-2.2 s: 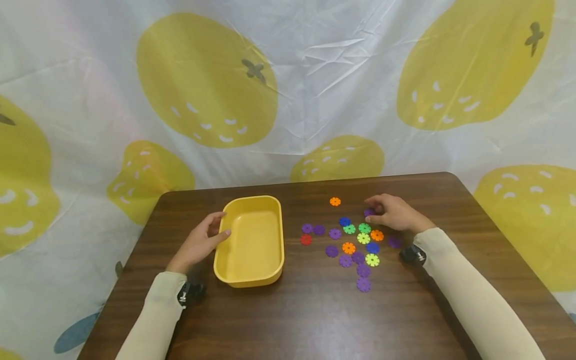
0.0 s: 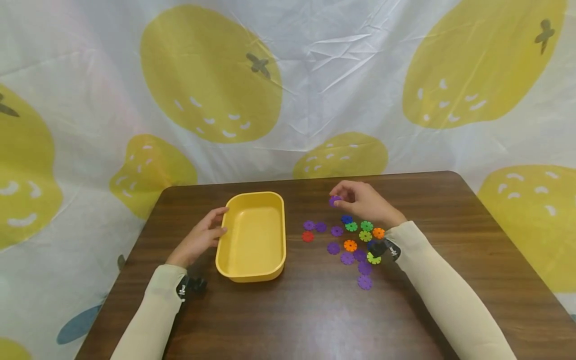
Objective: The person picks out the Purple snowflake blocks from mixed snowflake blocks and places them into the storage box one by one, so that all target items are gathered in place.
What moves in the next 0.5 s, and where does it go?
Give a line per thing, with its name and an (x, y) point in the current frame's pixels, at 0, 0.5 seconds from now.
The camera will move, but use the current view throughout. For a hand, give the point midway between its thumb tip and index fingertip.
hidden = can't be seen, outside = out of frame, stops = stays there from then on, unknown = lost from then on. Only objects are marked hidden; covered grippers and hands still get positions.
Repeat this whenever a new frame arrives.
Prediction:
purple snowflake block: (335, 200) (311, 200)
right hand: (333, 200) (311, 199)

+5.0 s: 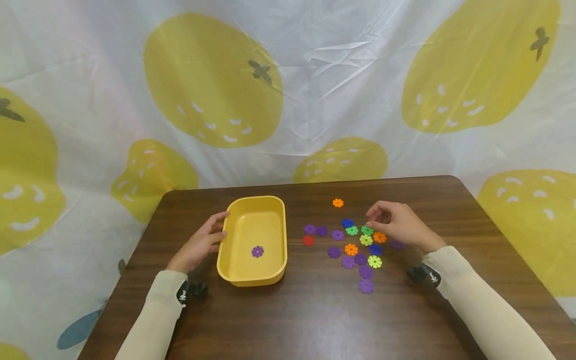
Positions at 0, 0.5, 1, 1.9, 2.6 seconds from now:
purple snowflake block: (398, 245) (398, 245) (397, 244) (383, 229) (358, 214)
right hand: (366, 220) (388, 232) (390, 242) (379, 229) (354, 216)

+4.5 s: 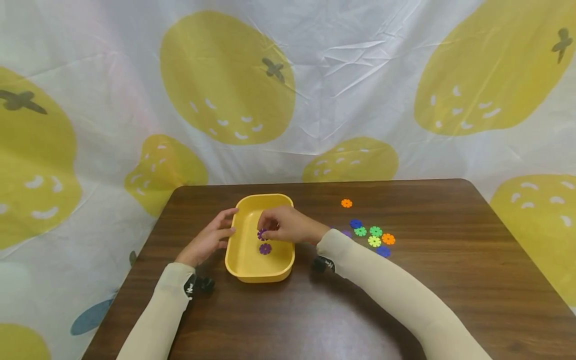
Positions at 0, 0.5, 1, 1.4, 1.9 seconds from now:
purple snowflake block: (263, 235) (259, 248) (262, 252) stops
right hand: (267, 232) (265, 244) (265, 242) (273, 229) (297, 219)

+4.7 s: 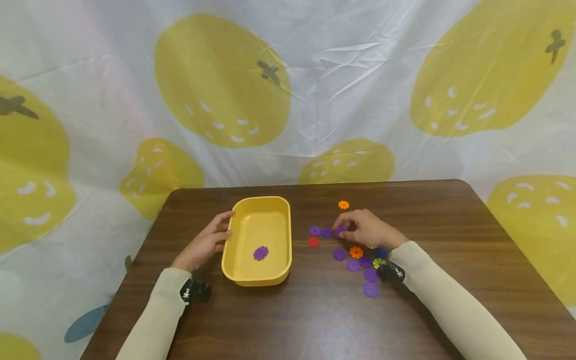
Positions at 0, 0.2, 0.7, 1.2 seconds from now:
purple snowflake block: (339, 230) (337, 226) (327, 219) (309, 214)
right hand: (337, 230) (335, 225) (324, 218) (308, 212)

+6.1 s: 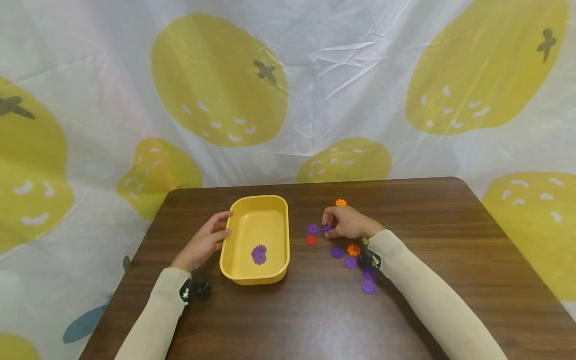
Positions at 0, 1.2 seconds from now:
purple snowflake block: (327, 229) (314, 208)
right hand: (327, 229) (312, 207)

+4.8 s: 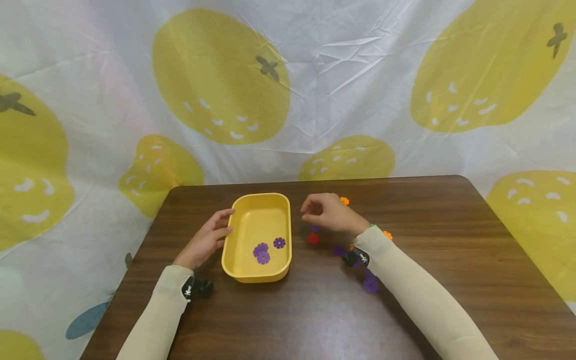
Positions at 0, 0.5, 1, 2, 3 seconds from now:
purple snowflake block: (314, 228) (314, 228) (315, 228) (310, 213) (278, 217)
right hand: (306, 214) (311, 220) (314, 226) (309, 213) (280, 213)

